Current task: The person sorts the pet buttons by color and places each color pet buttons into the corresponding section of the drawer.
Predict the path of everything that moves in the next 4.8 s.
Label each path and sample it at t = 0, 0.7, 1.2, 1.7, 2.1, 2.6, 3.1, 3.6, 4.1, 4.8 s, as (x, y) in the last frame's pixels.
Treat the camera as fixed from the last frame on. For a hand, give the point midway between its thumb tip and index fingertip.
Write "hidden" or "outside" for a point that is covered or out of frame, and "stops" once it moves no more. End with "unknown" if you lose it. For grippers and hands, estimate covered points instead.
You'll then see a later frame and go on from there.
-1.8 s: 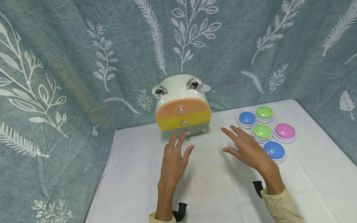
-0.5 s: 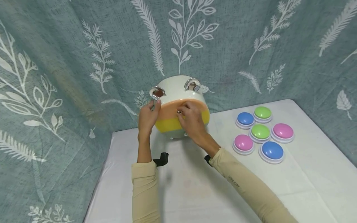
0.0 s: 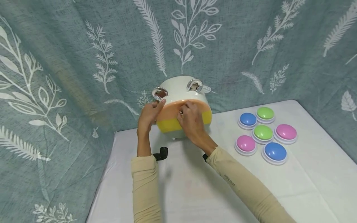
orange drawer: (182, 109) (184, 114) (184, 118) stops
pink pet button: (246, 144) (246, 144) (246, 144) (244, 143) (243, 143) (242, 143) (238, 125) (205, 106) (172, 105) (165, 115)
right hand: (172, 112) (174, 123) (174, 128) (217, 124) (232, 141) (232, 141) (228, 123) (194, 105) (164, 107) (157, 118)

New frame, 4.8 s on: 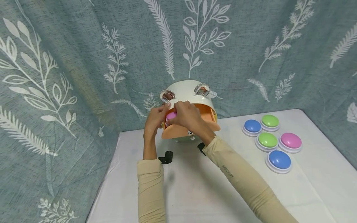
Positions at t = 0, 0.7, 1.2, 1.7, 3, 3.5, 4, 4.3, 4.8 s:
pink pet button: (291, 142) (291, 142) (291, 142) (290, 139) (275, 114) (232, 108) (208, 110) (201, 112) (199, 116)
right hand: (165, 120) (167, 120) (217, 104) (275, 132) (259, 113) (218, 107) (196, 108) (191, 110) (191, 115)

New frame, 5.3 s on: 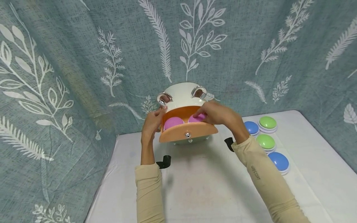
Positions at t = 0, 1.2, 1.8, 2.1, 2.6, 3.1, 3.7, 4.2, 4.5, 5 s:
orange drawer: (188, 126) (186, 117) (186, 115) stops
yellow drawer: hidden (182, 130) (182, 130) (182, 130) (186, 128) (187, 129) (188, 133) (188, 136) stops
right hand: (191, 119) (176, 125) (176, 120) (176, 120) (178, 126) (178, 132) (178, 142) (179, 149) (204, 145) (259, 156)

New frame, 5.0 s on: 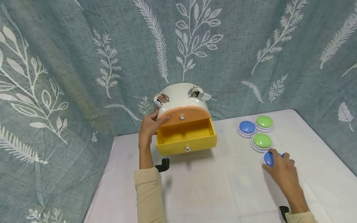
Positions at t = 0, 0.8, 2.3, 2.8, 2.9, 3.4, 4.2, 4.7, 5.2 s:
blue pet button: (272, 160) (265, 151) (189, 130) (174, 133) (173, 133) (168, 137) (172, 138) stops
right hand: (257, 156) (252, 148) (178, 129) (164, 131) (164, 132) (159, 136) (168, 134) (227, 119) (237, 125)

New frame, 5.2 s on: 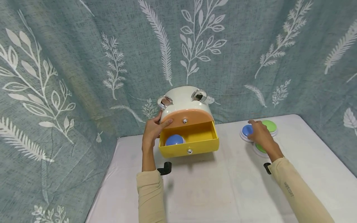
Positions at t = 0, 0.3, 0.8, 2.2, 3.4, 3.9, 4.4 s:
yellow drawer: (189, 140) (189, 140) (189, 140) (189, 140) (189, 140) (189, 137) (188, 131)
blue pet button: (248, 132) (247, 132) (246, 130) (202, 129) (201, 133) (201, 133) hidden
right hand: (240, 129) (237, 131) (235, 129) (191, 129) (191, 133) (180, 144) (178, 133)

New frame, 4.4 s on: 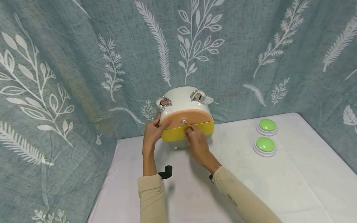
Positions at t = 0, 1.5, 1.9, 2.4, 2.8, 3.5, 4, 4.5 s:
gray-green drawer: (182, 144) (186, 142) (188, 141) (191, 150) stops
right hand: (177, 133) (182, 143) (182, 147) (183, 159) (184, 159) (243, 138) (252, 141) (250, 144)

